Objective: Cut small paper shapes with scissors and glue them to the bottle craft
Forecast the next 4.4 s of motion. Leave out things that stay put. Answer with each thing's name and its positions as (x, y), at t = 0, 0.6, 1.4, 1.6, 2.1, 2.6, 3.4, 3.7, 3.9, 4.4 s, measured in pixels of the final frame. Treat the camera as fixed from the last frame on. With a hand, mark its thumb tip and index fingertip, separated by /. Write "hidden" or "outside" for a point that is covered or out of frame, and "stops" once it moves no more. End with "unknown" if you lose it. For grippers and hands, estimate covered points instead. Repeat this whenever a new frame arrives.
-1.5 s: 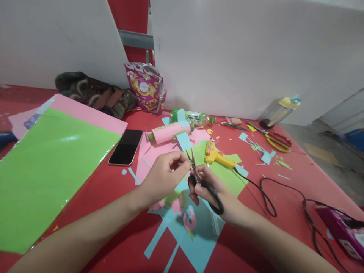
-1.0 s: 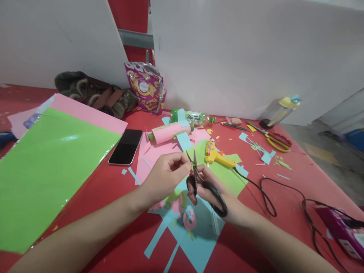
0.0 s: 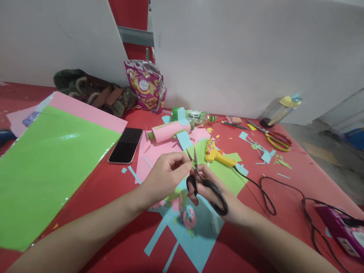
black-handled scissors: (197, 175) (198, 176) (198, 177) (198, 177) (202, 172) (212, 162) (198, 184) (198, 181) (196, 183) (198, 180)
tiny green paper shape: (193, 165) (194, 165) (194, 165) (194, 165) (193, 166) (195, 168) (187, 185) (186, 182) (185, 183) hidden
left hand: (192, 165)/(190, 175) (193, 165)/(191, 176) (192, 164)/(190, 175) (191, 164)/(189, 175) (191, 162)/(190, 172) (192, 171)/(191, 179) (185, 186)/(184, 192) (183, 183)/(183, 191) (182, 182)/(182, 188) (170, 170)/(168, 174)
right hand: (198, 186)/(196, 178) (198, 188)/(197, 178) (194, 186)/(195, 176) (193, 186)/(196, 177) (203, 176)/(198, 172) (199, 166)/(210, 160) (188, 186)/(197, 177) stops

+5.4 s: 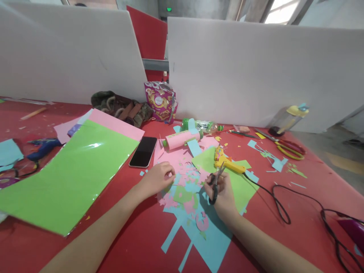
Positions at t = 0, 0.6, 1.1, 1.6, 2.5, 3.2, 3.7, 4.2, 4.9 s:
black-handled scissors: (216, 183) (222, 177) (226, 173) (229, 173) (226, 174) (222, 177) (222, 177) (222, 180) (217, 183)
pink paper piece: hidden hidden (210, 175) (209, 176) (200, 174) (202, 163) (198, 170) (198, 163) (206, 171)
left hand: (173, 177)/(174, 180) (192, 185)/(196, 183) (202, 182)/(206, 183) (205, 178)/(204, 180) (192, 173)/(192, 176) (191, 171)/(196, 168) (191, 173)/(194, 173) (191, 170)/(194, 168) (198, 193)/(206, 182)
right hand: (204, 183)/(214, 177) (210, 179)/(220, 174) (214, 175)/(224, 170) (216, 173)/(227, 169) (214, 176)/(224, 171) (211, 178)/(220, 172) (211, 178)/(219, 173) (211, 179)/(220, 174) (208, 184)/(214, 177)

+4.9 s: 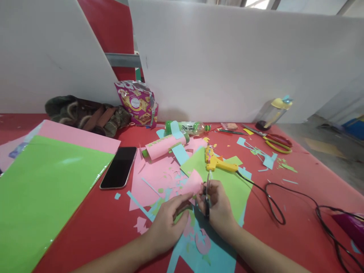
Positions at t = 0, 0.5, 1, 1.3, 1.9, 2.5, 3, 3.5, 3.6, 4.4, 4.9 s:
black-handled scissors: (207, 196) (205, 196) (203, 196) (204, 194) (207, 197) (204, 198) (201, 201) (198, 199) (197, 198) (198, 202) (198, 197)
tiny green paper shape: hidden hidden hidden hidden (189, 183) (190, 188) (187, 190) (184, 186) (184, 185) (179, 178) (179, 166)
pink paper piece: (193, 185) (194, 186) (195, 188) (195, 187) (192, 172) (193, 178) (191, 181) (189, 180) (189, 181) (184, 168) (183, 156)
left hand: (186, 212)/(194, 196) (188, 216)/(194, 198) (188, 217)/(196, 203) (188, 214)/(199, 198) (180, 197)/(187, 184) (182, 193)/(186, 190) (187, 194)/(187, 192) (186, 192)/(185, 190) (186, 193)/(183, 190) (182, 181)/(177, 175) (180, 168)/(179, 161)
right hand: (198, 197)/(204, 189) (200, 200)/(202, 190) (199, 198)/(202, 189) (199, 196)/(203, 187) (198, 198)/(204, 191) (196, 200)/(201, 194) (195, 205)/(199, 197) (194, 206)/(197, 198) stops

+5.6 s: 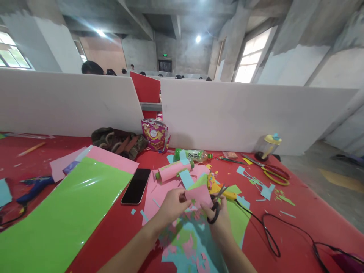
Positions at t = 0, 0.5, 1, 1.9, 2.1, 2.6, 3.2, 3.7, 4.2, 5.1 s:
black-handled scissors: (216, 203) (215, 206) (216, 206) (214, 206) (214, 207) (217, 206) (215, 206) (201, 207) (195, 214) (195, 214)
tiny green paper shape: (192, 196) (198, 204) (198, 204) (198, 206) (198, 207) (199, 207) (197, 206) (182, 184) (189, 191) (191, 193)
pink paper piece: (198, 196) (203, 197) (204, 198) (204, 198) (204, 199) (205, 199) (203, 196) (185, 176) (193, 183) (195, 187)
left hand: (191, 202)/(188, 204) (195, 204)/(190, 206) (198, 206)/(193, 208) (198, 204)/(196, 211) (198, 204)/(196, 210) (198, 201)/(198, 208) (199, 201)/(197, 210) (182, 182)/(181, 190) (189, 189)/(188, 198) (190, 192)/(187, 202)
right hand: (202, 201)/(213, 197) (202, 204)/(213, 199) (202, 204)/(213, 200) (201, 204)/(213, 198) (201, 205)/(213, 198) (203, 204)/(214, 198) (202, 204)/(212, 199) (196, 211)/(198, 205) (189, 215)/(190, 209) (191, 214)/(193, 209)

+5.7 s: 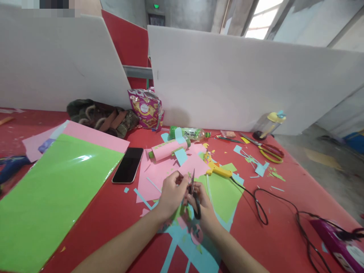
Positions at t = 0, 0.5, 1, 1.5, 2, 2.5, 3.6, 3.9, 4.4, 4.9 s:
black-handled scissors: (193, 193) (193, 192) (192, 192) (192, 192) (191, 192) (190, 192) (186, 194) (185, 195) (190, 193) (188, 193)
tiny green paper shape: (189, 175) (189, 175) (188, 174) (188, 173) (186, 172) (184, 171) (179, 168) (176, 167) (184, 175) (182, 176)
pink paper piece: (195, 168) (195, 168) (194, 166) (195, 167) (194, 169) (194, 172) (188, 170) (185, 168) (193, 177) (192, 178)
left hand: (188, 174)/(184, 184) (188, 174)/(184, 184) (188, 173)/(183, 183) (186, 173)/(181, 182) (184, 171)/(178, 179) (182, 169)/(179, 175) (178, 164)/(175, 170) (176, 164)/(173, 169) (184, 174)/(179, 180) (182, 175)/(176, 181)
right hand: (187, 193)/(190, 187) (187, 193)/(190, 188) (187, 192)/(189, 188) (186, 193)/(190, 189) (183, 195)/(189, 189) (181, 197)/(188, 190) (187, 202)/(189, 195) (192, 202)/(189, 200) (192, 197)/(192, 196) (188, 197)/(192, 198)

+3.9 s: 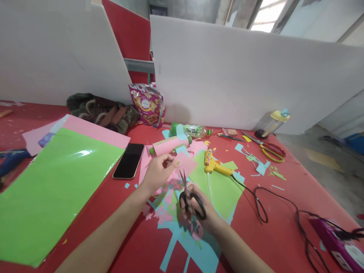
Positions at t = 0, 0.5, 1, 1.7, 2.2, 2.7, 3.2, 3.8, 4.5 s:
black-handled scissors: (187, 192) (191, 190) (190, 190) (189, 191) (188, 192) (188, 192) (195, 188) (206, 183) (207, 183)
tiny green paper shape: (177, 164) (185, 173) (184, 173) (183, 171) (181, 169) (181, 169) (184, 172) hidden hidden
pink paper piece: (187, 165) (194, 175) (194, 176) (187, 179) (177, 182) (176, 182) (178, 185) hidden hidden
tiny pink paper cutout: hidden hidden hidden hidden hidden hidden (184, 173) (191, 186) (192, 184)
left hand: (177, 161)/(174, 166) (185, 172)/(181, 177) (183, 173)/(177, 179) (182, 171)/(178, 177) (181, 167)/(176, 172) (180, 165)/(175, 170) (183, 169)/(180, 174) (192, 184)/(187, 191) (194, 186)/(184, 192)
right hand: (194, 200)/(190, 197) (193, 194)/(193, 193) (189, 195)/(193, 195) (186, 197)/(194, 198) (183, 200)/(194, 197) (181, 201)/(193, 198) (189, 197)/(196, 191) (194, 187)/(205, 186) (194, 186)/(207, 185)

